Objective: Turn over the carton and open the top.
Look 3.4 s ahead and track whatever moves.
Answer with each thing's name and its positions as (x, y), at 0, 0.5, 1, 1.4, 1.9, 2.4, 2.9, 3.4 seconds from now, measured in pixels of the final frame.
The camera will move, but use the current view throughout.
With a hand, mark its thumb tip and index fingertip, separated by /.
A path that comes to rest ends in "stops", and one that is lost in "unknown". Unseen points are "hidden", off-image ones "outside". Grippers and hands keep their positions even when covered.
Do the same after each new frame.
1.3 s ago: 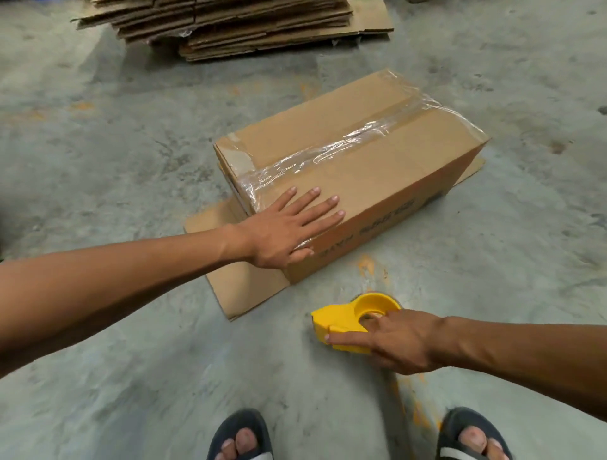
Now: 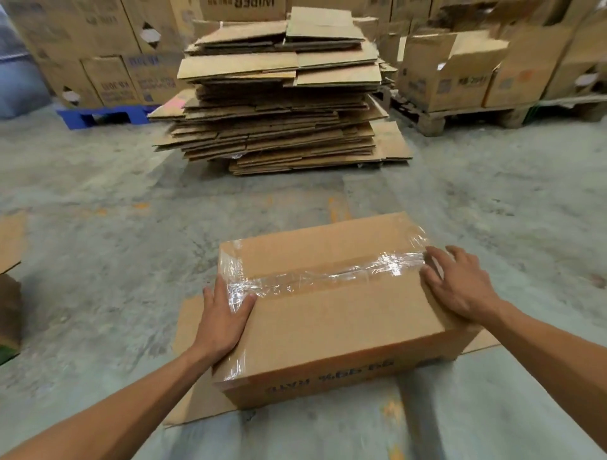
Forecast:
taped cardboard carton with orange stripe: (337, 308) (326, 299) (312, 272) (307, 268) (313, 280) (316, 276) (297, 213) (303, 249)
left hand: (255, 292)/(224, 272) (230, 281)/(211, 258) (206, 266)/(190, 237) (209, 304)/(160, 257) (188, 254)/(190, 248) (206, 237)/(185, 223) (183, 241)/(146, 206) (204, 292)/(161, 256)
right hand: (422, 265)/(428, 249) (409, 270)/(419, 242) (398, 244)/(413, 216) (407, 268)/(425, 222) (435, 224)/(431, 228) (407, 219)/(421, 199) (404, 211)/(430, 168) (395, 264)/(433, 213)

